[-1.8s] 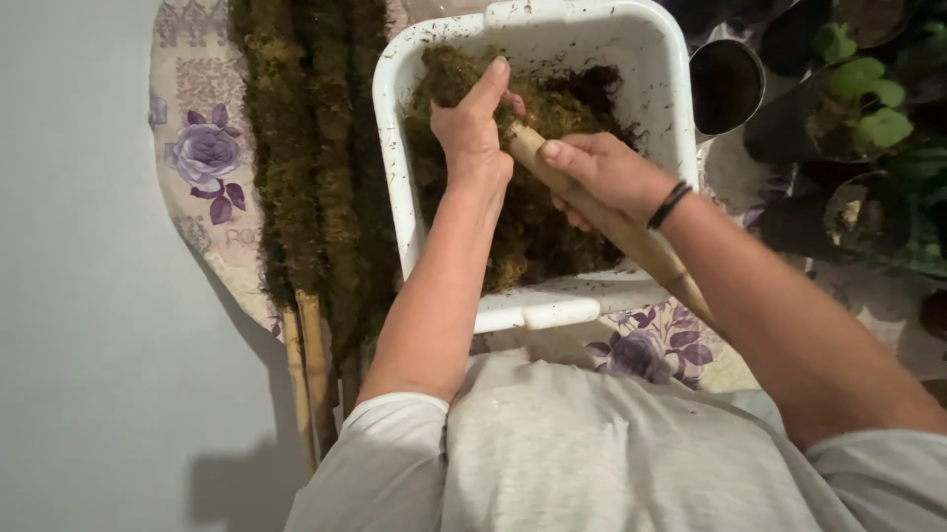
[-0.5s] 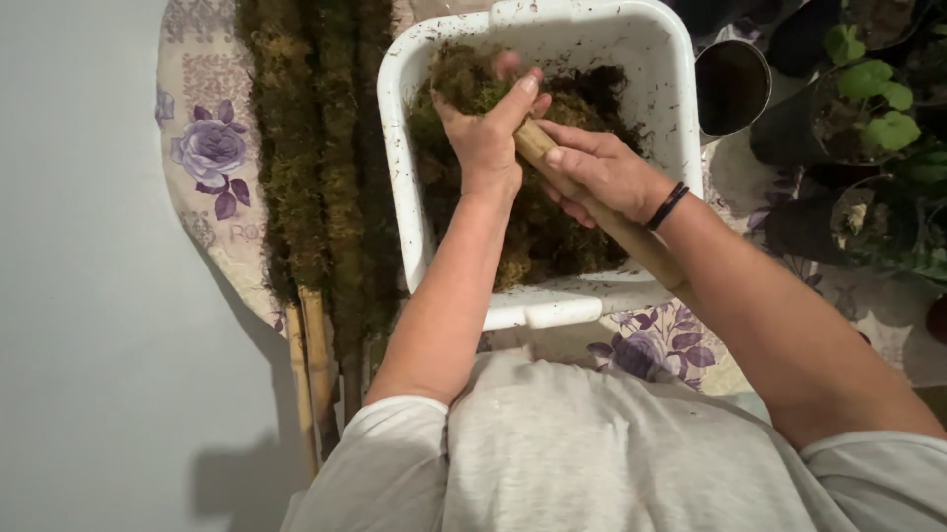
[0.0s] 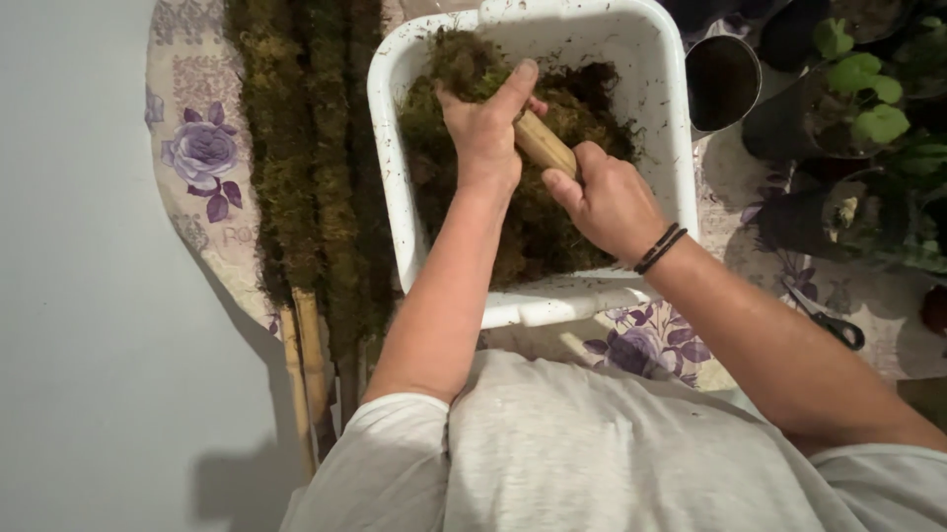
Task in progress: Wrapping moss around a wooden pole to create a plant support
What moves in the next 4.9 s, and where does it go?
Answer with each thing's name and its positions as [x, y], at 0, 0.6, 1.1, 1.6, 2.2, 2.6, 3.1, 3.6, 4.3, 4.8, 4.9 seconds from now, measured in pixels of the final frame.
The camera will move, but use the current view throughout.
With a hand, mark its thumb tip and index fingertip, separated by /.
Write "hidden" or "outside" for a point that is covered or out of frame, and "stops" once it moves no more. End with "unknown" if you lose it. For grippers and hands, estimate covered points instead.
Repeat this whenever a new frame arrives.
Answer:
bamboo pole with moss-wrapped end: [545, 148] [554, 159] [554, 149] [558, 145] [547, 142] [550, 160] [561, 155] [563, 154] [571, 147] [586, 122] [584, 123]
left hand: [524, 72]/[447, 69] [527, 64]/[528, 96] [517, 69]/[508, 69] outside/[491, 29] [435, 56]/[407, 28] [517, 77]/[483, 68] [537, 60]/[537, 85] [521, 59]/[471, 72] [562, 62]/[557, 105] [508, 93]/[471, 79] [515, 142]/[505, 120]
right hand: [549, 173]/[579, 180] [562, 153]/[562, 191] [557, 189]/[590, 190] [562, 186]/[595, 188] [555, 182]/[586, 188] [551, 181]/[562, 197] [564, 200]/[592, 193] [575, 193]/[596, 202] [584, 177]/[597, 190] [603, 172]/[627, 178] [599, 173]/[622, 171]

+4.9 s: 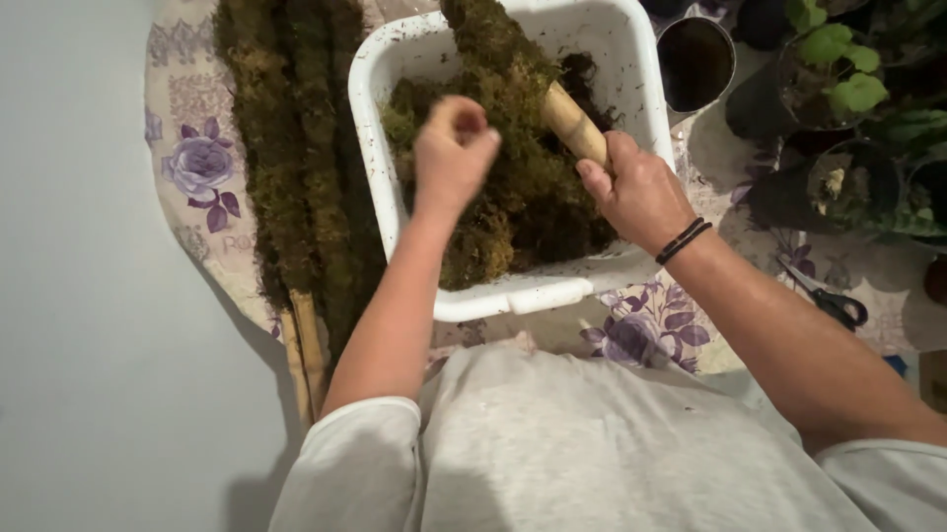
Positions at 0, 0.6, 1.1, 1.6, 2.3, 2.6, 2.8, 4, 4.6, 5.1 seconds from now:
bamboo pole with moss-wrapped end: [565, 118] [567, 112] [568, 114] [563, 120] [571, 118] [569, 122] [565, 129] [561, 125] [584, 103] [565, 116]
small brownish moss clump: hidden [462, 157] [453, 152] [462, 132] [520, 49] hidden hidden hidden hidden hidden
green moss clump: hidden hidden hidden hidden hidden hidden hidden [426, 111] [451, 115] [432, 127]
left hand: [499, 141]/[488, 120] [468, 161]/[467, 140] [460, 153]/[452, 119] [461, 154]/[464, 113] [522, 86]/[533, 36] [530, 86]/[572, 44] [513, 117]/[560, 76] [496, 157]/[466, 143] [439, 149]/[444, 127] [408, 122]/[416, 103]

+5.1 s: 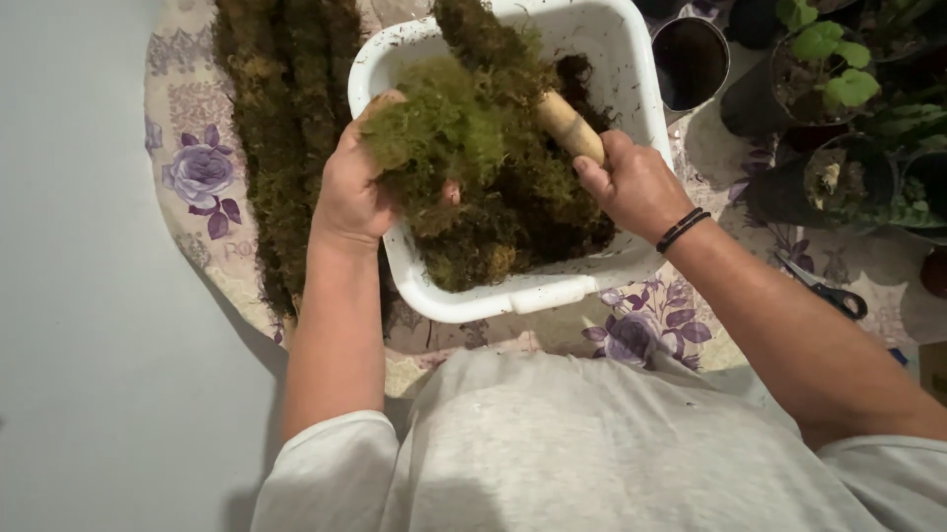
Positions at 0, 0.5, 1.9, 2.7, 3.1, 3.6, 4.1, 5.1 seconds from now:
green moss clump: [432, 136] [481, 128] [481, 173] [474, 155] [494, 119] [534, 106] [530, 94] [536, 72]
left hand: [409, 132]/[416, 113] [475, 162]/[483, 109] [438, 219]/[440, 209] [484, 131]/[461, 119] [519, 57]/[519, 59] [513, 72]/[537, 55] [534, 65]/[535, 34] [500, 102]/[533, 69]
right hand: [582, 161]/[604, 163] [588, 154]/[611, 159] [575, 163]/[600, 161] [578, 164]/[600, 165] [573, 169]/[594, 173] [577, 171]/[600, 172] [578, 170]/[599, 171] [557, 173]/[584, 76]

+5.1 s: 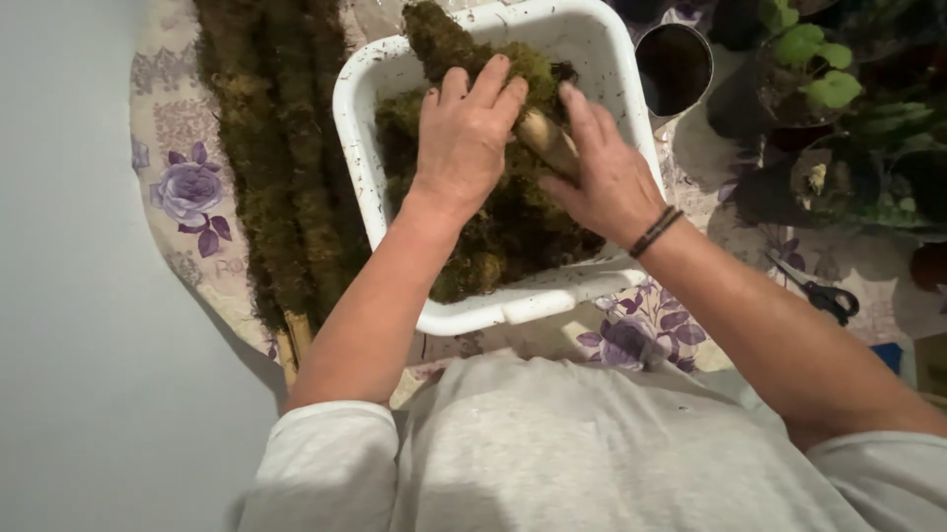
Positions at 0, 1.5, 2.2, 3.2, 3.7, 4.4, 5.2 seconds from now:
bamboo pole with moss-wrapped end: [542, 139] [542, 142] [513, 117] [514, 117] [539, 144] [534, 121] [540, 124]
green moss clump: [518, 81] [482, 95] [478, 108] [480, 111] [478, 114] [509, 89] [514, 100]
left hand: [483, 112]/[514, 79] [466, 118]/[459, 69] [463, 68]/[452, 43] [472, 62]/[501, 52] [488, 58]/[513, 61] [521, 50]/[449, 77] [512, 47]/[516, 63]
right hand: [543, 180]/[566, 85] [510, 114]/[535, 146] [461, 101]/[507, 61] [470, 107]/[514, 108] [474, 102]/[491, 92] [533, 152]/[553, 139] [527, 173]/[547, 158]

